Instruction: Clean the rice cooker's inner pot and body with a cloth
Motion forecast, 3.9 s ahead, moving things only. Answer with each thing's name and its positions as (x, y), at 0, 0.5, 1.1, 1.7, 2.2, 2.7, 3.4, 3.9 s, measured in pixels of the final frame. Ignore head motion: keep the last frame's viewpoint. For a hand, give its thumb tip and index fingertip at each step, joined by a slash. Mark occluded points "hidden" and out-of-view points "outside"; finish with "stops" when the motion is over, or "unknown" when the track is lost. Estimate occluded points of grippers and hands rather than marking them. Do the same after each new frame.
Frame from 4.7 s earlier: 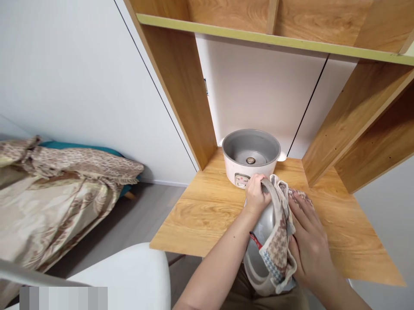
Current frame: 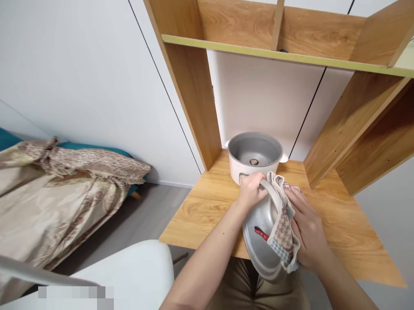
metal inner pot: (268, 231) (270, 237) (271, 240) (272, 239) (271, 235) (270, 234) (269, 236) (267, 238)
houndstooth patterned cloth: (284, 226) (286, 225) (285, 220) (284, 217) (286, 224) (287, 229) (286, 230) (286, 238)
left hand: (267, 182)/(265, 187) (261, 186)/(258, 191) (262, 187)/(258, 191) (261, 188)/(255, 192) (261, 188)/(256, 190) (261, 189)/(257, 189) (266, 190)/(262, 183) (264, 186)/(263, 188)
right hand: (289, 219)/(280, 194) (287, 215)/(273, 192) (287, 210)/(272, 189) (282, 201)/(268, 187) (289, 212)/(274, 191) (291, 218)/(277, 195) (290, 219)/(278, 195) (291, 229)/(282, 203)

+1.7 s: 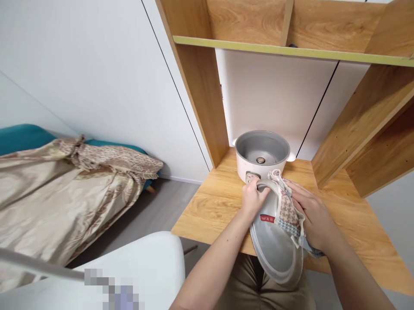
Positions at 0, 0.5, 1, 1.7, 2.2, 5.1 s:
metal inner pot: (277, 236) (276, 232) (275, 231) (275, 233) (272, 235) (271, 242)
houndstooth patterned cloth: (289, 215) (292, 222) (293, 228) (292, 228) (291, 236) (277, 218)
left hand: (267, 185)/(261, 189) (267, 185)/(262, 187) (267, 186)/(262, 186) (271, 188)/(268, 180) (269, 183)/(269, 185) (267, 187)/(263, 179)
right hand: (288, 199)/(273, 184) (295, 210)/(280, 189) (297, 216)/(283, 193) (296, 217)/(284, 193) (296, 227)/(288, 201) (281, 204)/(264, 189)

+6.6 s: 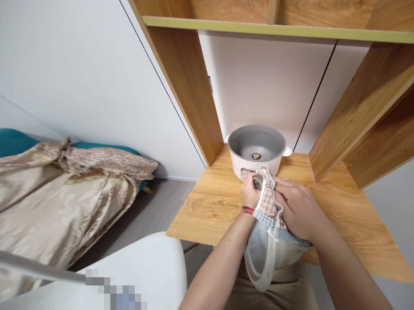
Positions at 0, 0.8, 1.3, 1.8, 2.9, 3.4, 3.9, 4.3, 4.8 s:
metal inner pot: (270, 239) (273, 238) (271, 235) (270, 236) (270, 235) (273, 239) (274, 231) (271, 234) (270, 238)
houndstooth patterned cloth: (272, 207) (279, 214) (283, 231) (286, 227) (284, 230) (285, 221) (288, 219) (286, 224) (285, 224)
left hand: (265, 179)/(260, 180) (266, 183)/(260, 180) (264, 183)/(260, 182) (265, 185)/(262, 183) (263, 186)/(260, 186) (264, 186)/(261, 188) (262, 187)/(259, 186) (265, 184)/(265, 179) (260, 186)/(260, 184)
right hand: (273, 191)/(259, 187) (281, 199)/(265, 185) (289, 219)/(276, 192) (289, 212)/(273, 189) (289, 219)/(277, 192) (289, 207)/(276, 187) (292, 208)/(279, 185) (289, 210)/(274, 187) (288, 211)/(273, 188)

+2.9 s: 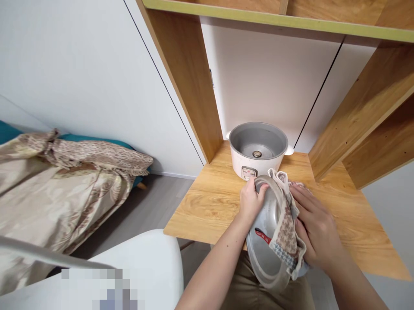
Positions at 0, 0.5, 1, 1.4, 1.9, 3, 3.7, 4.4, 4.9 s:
houndstooth patterned cloth: (288, 229) (289, 221) (292, 218) (290, 224) (289, 224) (284, 218) (290, 215) (287, 223) (285, 228)
left hand: (264, 184)/(261, 184) (266, 184)/(262, 187) (263, 185)/(259, 185) (267, 182)/(267, 178) (262, 185)/(261, 182) (268, 184)/(267, 183) (267, 185)/(262, 186) (269, 181)/(269, 175) (266, 179)/(266, 178)
right hand: (292, 218)/(281, 191) (293, 206)/(280, 186) (295, 207)/(283, 184) (293, 209)/(279, 186) (292, 211)/(277, 187) (287, 204)/(273, 185) (288, 201)/(271, 186) (290, 209)/(275, 186) (290, 216)/(279, 190)

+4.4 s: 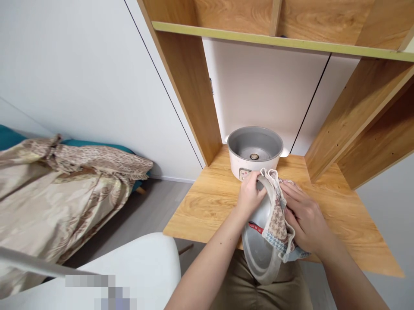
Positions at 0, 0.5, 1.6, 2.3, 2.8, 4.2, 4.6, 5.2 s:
metal inner pot: (267, 232) (264, 232) (268, 236) (264, 235) (268, 241) (271, 226) (287, 228) (278, 224)
houndstooth patterned cloth: (279, 220) (278, 225) (279, 219) (276, 226) (278, 218) hidden (325, 225) (302, 216)
left hand: (265, 183)/(265, 177) (262, 181)/(262, 180) (262, 186)/(258, 181) (259, 184)/(257, 176) (261, 189)/(258, 184) (239, 200)/(246, 200) (239, 207)/(254, 190) (249, 197)/(257, 195)

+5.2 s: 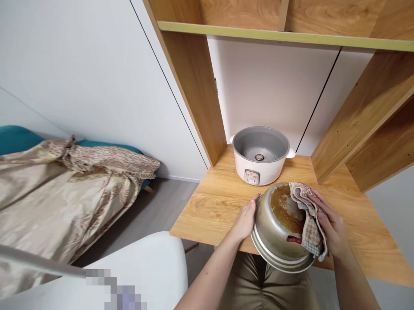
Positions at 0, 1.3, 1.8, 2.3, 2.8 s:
metal inner pot: (285, 226) (289, 224) (287, 224) (286, 222) (287, 216)
houndstooth patterned cloth: (310, 219) (296, 220) (293, 216) (293, 210) (296, 203)
left hand: (254, 198)/(262, 195) (268, 200)/(274, 187) (275, 202)/(278, 186) (271, 193)/(278, 182) (281, 187)/(291, 181)
right hand: (315, 212)/(308, 196) (289, 221)/(280, 201) (281, 216)/(272, 196) (277, 211)/(273, 188) (281, 203)/(278, 183)

